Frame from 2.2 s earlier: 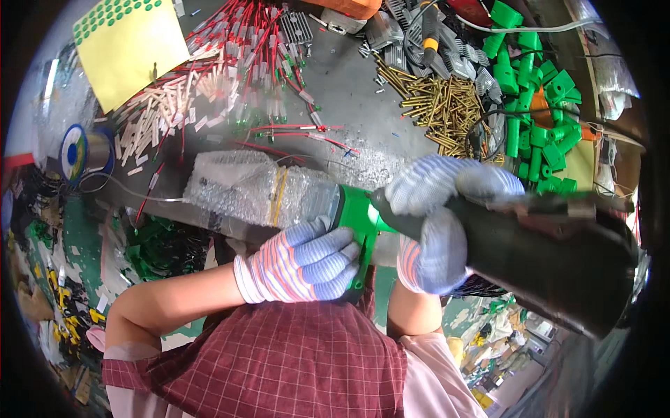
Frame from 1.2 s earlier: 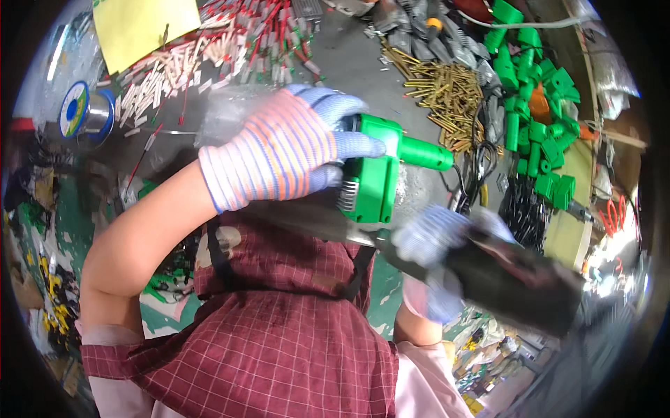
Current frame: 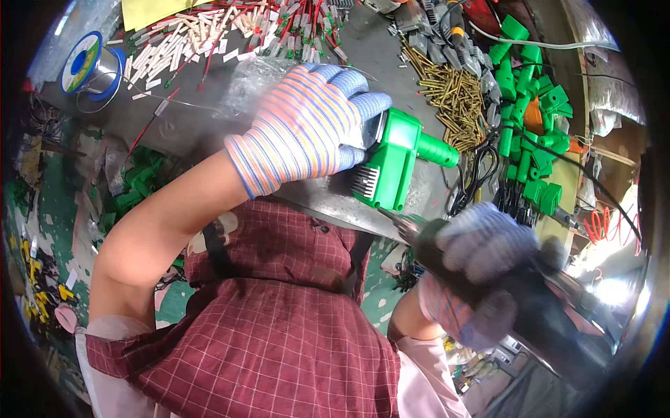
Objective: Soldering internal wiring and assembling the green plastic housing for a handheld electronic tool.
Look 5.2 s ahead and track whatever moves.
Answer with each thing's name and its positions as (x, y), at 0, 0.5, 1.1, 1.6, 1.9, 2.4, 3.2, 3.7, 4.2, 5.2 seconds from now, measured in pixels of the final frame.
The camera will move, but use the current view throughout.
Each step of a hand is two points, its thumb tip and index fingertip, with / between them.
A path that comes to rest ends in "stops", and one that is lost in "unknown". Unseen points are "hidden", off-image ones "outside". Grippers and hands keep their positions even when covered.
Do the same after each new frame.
green handheld tool with bubble-wrapped end: (392, 146) (395, 148) (386, 157) (377, 184) (369, 183) (373, 180) (391, 171) (406, 164) (409, 165) (387, 165)
dark gray-green electric screwdriver: (508, 293) (479, 281) (504, 300) (476, 235) (468, 226) (466, 242) (492, 211) (488, 198) stops
yellow-handled long-nose pliers: (481, 194) (481, 194) (481, 194) (481, 194) (481, 194) (481, 194) hidden hidden hidden (459, 260)
left hand: (354, 150)/(381, 97) (361, 148)/(384, 96) (355, 160)/(376, 107) (344, 201)/(369, 136) (333, 202)/(359, 139) (339, 197)/(367, 135) (342, 180)/(374, 124) (360, 174)/(357, 137) (370, 160)/(359, 141) (338, 171)/(355, 107)
right hand: (476, 301)/(532, 224) (457, 284)/(489, 228) (516, 345)/(548, 227) (528, 241)/(520, 212) (513, 229)/(505, 207) (510, 236)/(497, 217) (483, 226)/(501, 217) (481, 209)/(481, 202) (487, 213)/(495, 205) (475, 283)/(466, 249)

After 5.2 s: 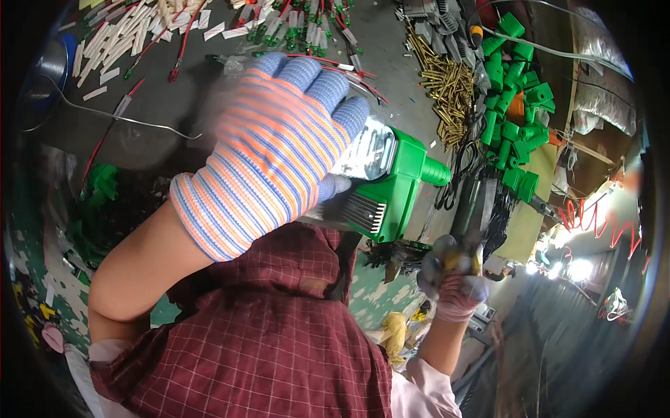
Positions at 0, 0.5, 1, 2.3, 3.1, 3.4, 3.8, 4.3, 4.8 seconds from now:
green handheld tool with bubble-wrapped end: (396, 169) (395, 165) (388, 170) (382, 180) (369, 181) stops
dark gray-green electric screwdriver: (482, 207) (482, 207) hidden hidden (473, 180) (467, 182) (482, 224) (458, 201) (458, 192)
yellow-handled long-nose pliers: (461, 261) (509, 259) (422, 220) (459, 193) (418, 87) stops
left hand: (337, 173)/(361, 102) (338, 157)/(357, 100) (344, 146)/(349, 116) (310, 184)/(344, 115) (335, 202)/(364, 136) (340, 203)/(365, 136) (342, 203)/(368, 136) (335, 204)/(365, 138) (337, 208)/(368, 138)
right hand: (473, 280)/(464, 247) (472, 260)/(501, 231) (463, 244)/(474, 217) (439, 187)/(468, 173) (461, 197)/(478, 190) (455, 194)/(477, 185) (495, 217)/(492, 198) (495, 204)/(485, 190) (493, 194)/(483, 185)

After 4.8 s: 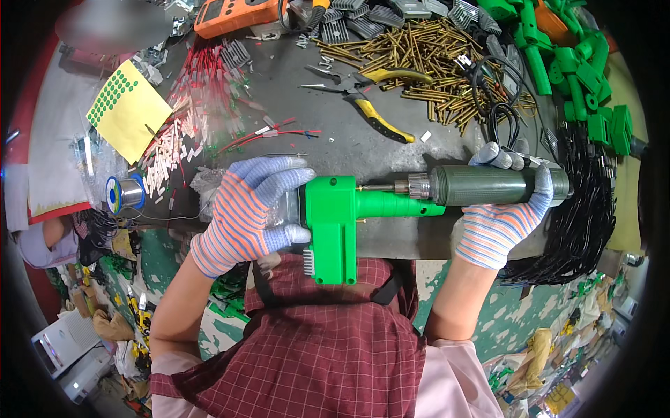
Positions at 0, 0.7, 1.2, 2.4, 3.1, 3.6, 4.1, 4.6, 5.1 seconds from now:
green handheld tool with bubble-wrapped end: (331, 209) (335, 211) (337, 212) (331, 188) (331, 190) (331, 189) (329, 189) (332, 188) (335, 185)
dark gray-green electric screwdriver: (484, 185) (481, 181) (483, 186) (488, 217) (483, 218) (497, 210) (483, 185) (481, 179) (522, 216)
left hand: (307, 238)/(307, 174) (315, 242)/(313, 178) (316, 243)/(314, 180) (296, 219)/(289, 202) (302, 226)/(294, 214) (301, 224)/(294, 209) (294, 194)/(293, 183) (293, 192)/(289, 181) (290, 219)/(284, 181)
right hand: (546, 168)/(528, 161) (529, 155)/(521, 151) (537, 163)/(525, 159) (573, 234)/(555, 195) (548, 208)/(538, 180) (560, 204)/(547, 188) (547, 165)/(528, 160) (538, 160)/(523, 150) (590, 233)/(574, 180)

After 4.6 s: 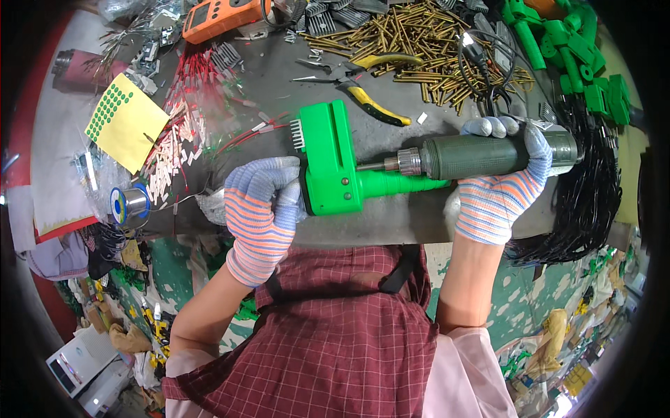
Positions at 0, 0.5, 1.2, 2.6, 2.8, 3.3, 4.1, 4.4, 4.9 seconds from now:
green handheld tool with bubble-wrapped end: (333, 178) (336, 175) (347, 210) (355, 211) (354, 210) (353, 208) (344, 208) stops
dark gray-green electric screwdriver: (482, 156) (527, 191) (499, 187) (499, 185) (496, 183) (498, 177) (504, 215) (498, 213) (494, 212)
left hand: (294, 185)/(290, 174) (293, 213)/(284, 175) (318, 237)/(316, 176) (322, 238)/(321, 174) (327, 240)/(326, 174) (326, 236)/(324, 174) (313, 234)/(303, 188) (314, 232)/(300, 185) (317, 233)/(306, 183)
right hand: (537, 132)/(521, 123) (598, 204)/(575, 149) (565, 179)/(538, 153) (547, 162)/(534, 160) (544, 165)/(537, 160) (544, 159)/(536, 153) (566, 207)/(545, 176) (560, 208)/(537, 170) (552, 201)/(539, 179)

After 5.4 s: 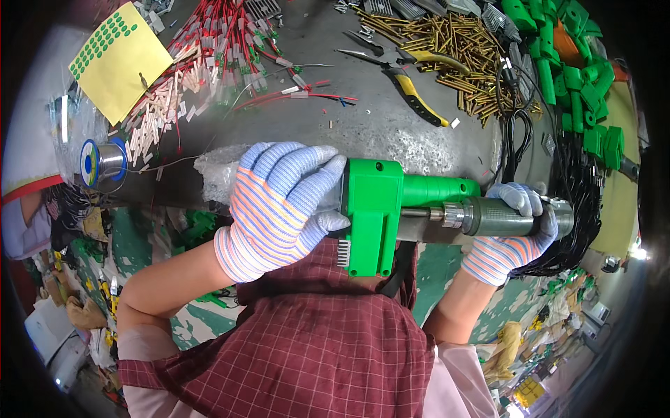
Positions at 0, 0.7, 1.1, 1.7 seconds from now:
dark gray-green electric screwdriver: (505, 217) (509, 213) (512, 191) (502, 183)
left hand: (345, 222)/(336, 162) (328, 221)/(307, 202) (332, 209)/(328, 161) (335, 210)/(329, 163)
right hand: (552, 217)/(546, 188) (565, 213)/(548, 197) (571, 200)/(553, 171) (550, 174)/(544, 165)

